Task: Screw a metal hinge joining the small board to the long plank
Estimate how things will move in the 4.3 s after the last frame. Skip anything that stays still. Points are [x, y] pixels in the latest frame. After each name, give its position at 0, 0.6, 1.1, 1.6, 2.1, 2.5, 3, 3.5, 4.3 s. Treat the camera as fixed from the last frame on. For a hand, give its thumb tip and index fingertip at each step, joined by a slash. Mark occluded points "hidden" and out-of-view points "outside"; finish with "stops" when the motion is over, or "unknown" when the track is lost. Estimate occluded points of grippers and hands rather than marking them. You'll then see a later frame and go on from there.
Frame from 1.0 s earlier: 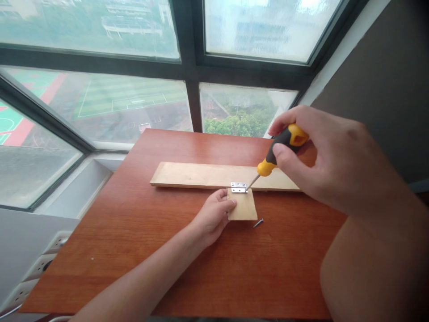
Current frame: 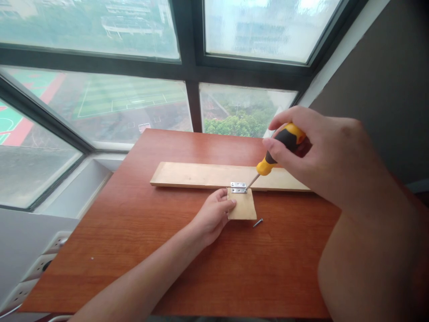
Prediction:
right hand: [271, 146]/[272, 132] [280, 155]/[269, 132] [273, 157]/[268, 127] [279, 146]/[271, 125] [277, 147]/[272, 123] [276, 146]/[274, 129] [278, 151]/[272, 127] [280, 143]/[276, 129] [272, 141]/[280, 131]

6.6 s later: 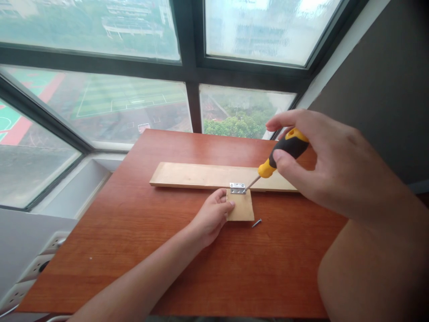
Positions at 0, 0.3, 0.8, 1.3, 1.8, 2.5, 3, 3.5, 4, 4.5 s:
right hand: [276, 152]/[269, 129] [280, 146]/[276, 126] [282, 151]/[274, 127] [283, 149]/[272, 128] [283, 146]/[269, 122] [278, 138]/[278, 124] [277, 141]/[282, 121] [278, 144]/[281, 126] [284, 140]/[287, 120] [272, 139]/[280, 119]

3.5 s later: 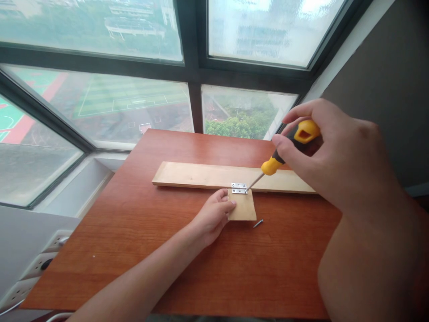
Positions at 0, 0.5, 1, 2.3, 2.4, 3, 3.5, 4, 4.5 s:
right hand: [281, 145]/[284, 126] [287, 140]/[290, 120] [275, 140]/[284, 120] [276, 137]/[284, 121] [277, 135]/[285, 116] [278, 138]/[285, 111] [279, 140]/[282, 117] [276, 140]/[281, 118] [287, 140]/[289, 115]

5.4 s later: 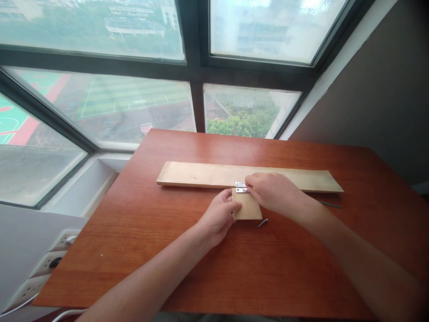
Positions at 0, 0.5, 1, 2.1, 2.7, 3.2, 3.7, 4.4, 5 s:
yellow and black screwdriver: [267, 178] [260, 187] [260, 184] [258, 182] [259, 182] [273, 187] [286, 218] [276, 215] [282, 208]
silver screw: hidden hidden hidden hidden hidden [257, 194] [271, 229] [269, 225] [268, 225]
right hand: [250, 186]/[255, 192] [256, 186]/[252, 192] [257, 183]/[249, 187] [254, 184]/[249, 188] [256, 186]/[248, 189] [263, 192]/[259, 196] [275, 222]/[274, 228] [269, 218]/[267, 224] [275, 209]/[270, 213]

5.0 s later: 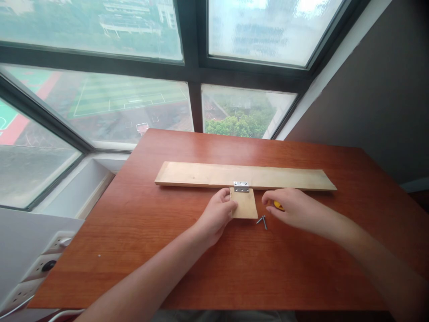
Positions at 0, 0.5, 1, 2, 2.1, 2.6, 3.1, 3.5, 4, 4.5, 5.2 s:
yellow and black screwdriver: [279, 206] [299, 154] [267, 147] [261, 151] [261, 150] [265, 149] [268, 150] [268, 150] [270, 151] [271, 153] [268, 163]
long wooden plank with hinge: [244, 175] [244, 175] [244, 175] [244, 175] [244, 175] [244, 175] [244, 175] [244, 175] [244, 175] [245, 177] [244, 185]
left hand: [243, 205]/[242, 191] [243, 207]/[242, 193] [236, 195]/[237, 193] [228, 192]/[228, 194] [228, 193]/[228, 195] [227, 193]/[228, 194] [227, 194]/[227, 194] [227, 194]/[227, 194] [227, 188]/[228, 187] [226, 176]/[225, 169] [227, 184]/[226, 179]
right hand: [272, 207]/[267, 212] [307, 119]/[312, 99] [275, 112]/[272, 100] [264, 122]/[262, 105] [263, 122]/[261, 105] [265, 120]/[265, 102] [266, 121]/[266, 102] [267, 122]/[267, 103] [266, 136]/[276, 116] [261, 145]/[285, 128] [257, 154]/[274, 139]

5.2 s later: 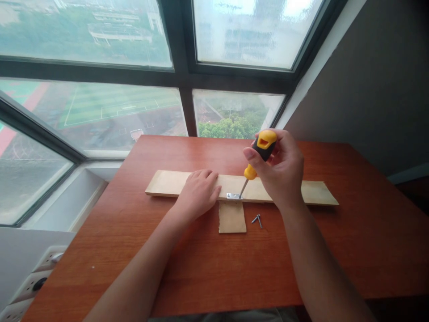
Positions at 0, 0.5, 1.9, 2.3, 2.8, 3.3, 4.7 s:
yellow and black screwdriver: [255, 164] [256, 163] [261, 159] [263, 159] [262, 160] [261, 158] [264, 160]
left hand: [221, 186]/[220, 181] [226, 198]/[222, 179] [230, 201]/[223, 173] [230, 198]/[223, 174] stops
right hand: [243, 156]/[260, 141] [246, 155]/[259, 138] [264, 146]/[274, 126] [272, 145]/[277, 124] [270, 148]/[286, 120] [262, 150]/[284, 120] [259, 150]/[276, 125]

